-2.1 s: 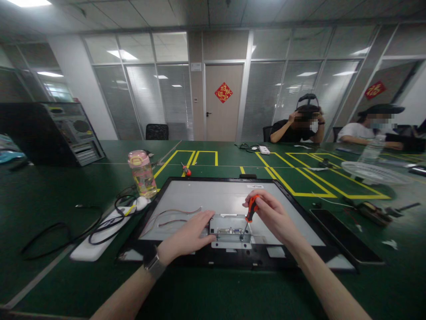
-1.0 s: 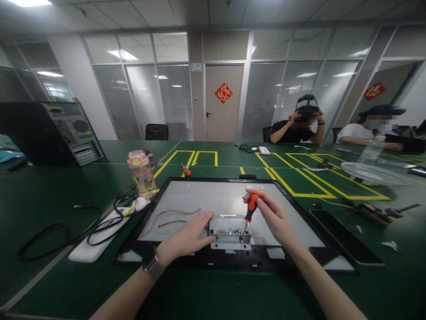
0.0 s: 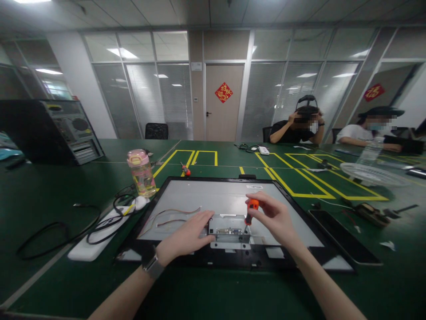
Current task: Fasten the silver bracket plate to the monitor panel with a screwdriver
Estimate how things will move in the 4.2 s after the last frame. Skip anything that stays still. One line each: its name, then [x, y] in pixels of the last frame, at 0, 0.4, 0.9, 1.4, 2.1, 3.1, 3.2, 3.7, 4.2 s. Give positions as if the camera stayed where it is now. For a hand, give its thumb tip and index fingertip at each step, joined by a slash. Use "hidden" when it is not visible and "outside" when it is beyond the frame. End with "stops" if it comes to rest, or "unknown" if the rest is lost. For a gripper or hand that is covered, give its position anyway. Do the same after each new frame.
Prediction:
right hand: [249, 209]/[247, 199] [252, 209]/[246, 196] [252, 203]/[250, 196] [252, 201]/[256, 203] [257, 200]/[248, 196] [252, 207]/[246, 199] [251, 207]/[248, 200] [252, 204]/[246, 193] [250, 205]/[248, 200]

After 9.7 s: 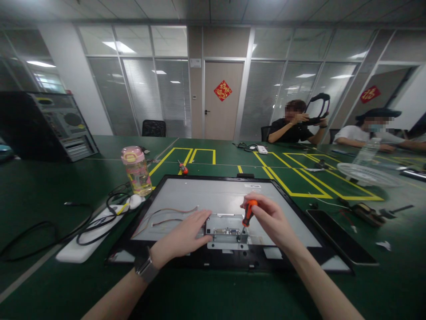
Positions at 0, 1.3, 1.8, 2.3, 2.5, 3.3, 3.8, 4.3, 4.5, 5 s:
right hand: [252, 206]/[245, 201] [245, 206]/[247, 199] [248, 206]/[245, 198] [245, 209]/[243, 195] [248, 209]/[243, 196] [249, 208]/[243, 191] [249, 208]/[244, 192] [249, 209]/[247, 192] [249, 211]/[246, 197] [249, 214]/[244, 198]

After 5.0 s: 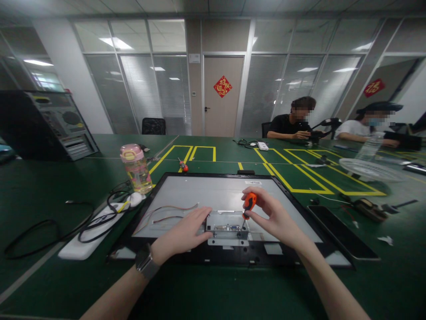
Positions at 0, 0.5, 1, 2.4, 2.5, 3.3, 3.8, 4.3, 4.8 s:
right hand: [249, 211]/[244, 194] [249, 210]/[244, 194] [249, 211]/[245, 194] [251, 211]/[244, 190] [249, 211]/[244, 194] [249, 210]/[243, 192] [248, 210]/[243, 193] [250, 207]/[246, 184] [248, 211]/[242, 192]

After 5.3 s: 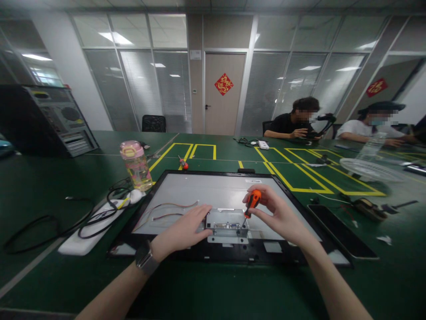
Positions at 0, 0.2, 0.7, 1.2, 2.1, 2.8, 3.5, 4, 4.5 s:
orange and black screwdriver: [250, 209] [253, 206] [237, 209] [236, 208] [219, 208] [226, 207] [225, 211] [223, 214] [221, 215]
right hand: [250, 209]/[250, 195] [251, 202]/[252, 188] [237, 200]/[244, 193] [236, 201]/[244, 193] [225, 193]/[216, 190] [234, 194]/[228, 187] [230, 197]/[227, 195] [230, 201]/[224, 200] [230, 203]/[221, 201]

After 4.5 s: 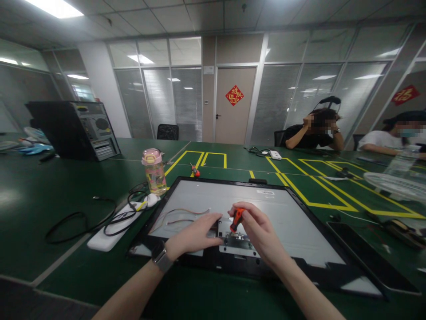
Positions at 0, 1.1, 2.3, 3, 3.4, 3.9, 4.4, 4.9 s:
right hand: [243, 211]/[234, 209] [243, 212]/[237, 210] [245, 208]/[237, 199] [243, 210]/[239, 204] [245, 210]/[237, 196] [247, 207]/[239, 199] [241, 212]/[240, 200] [241, 213]/[236, 203]

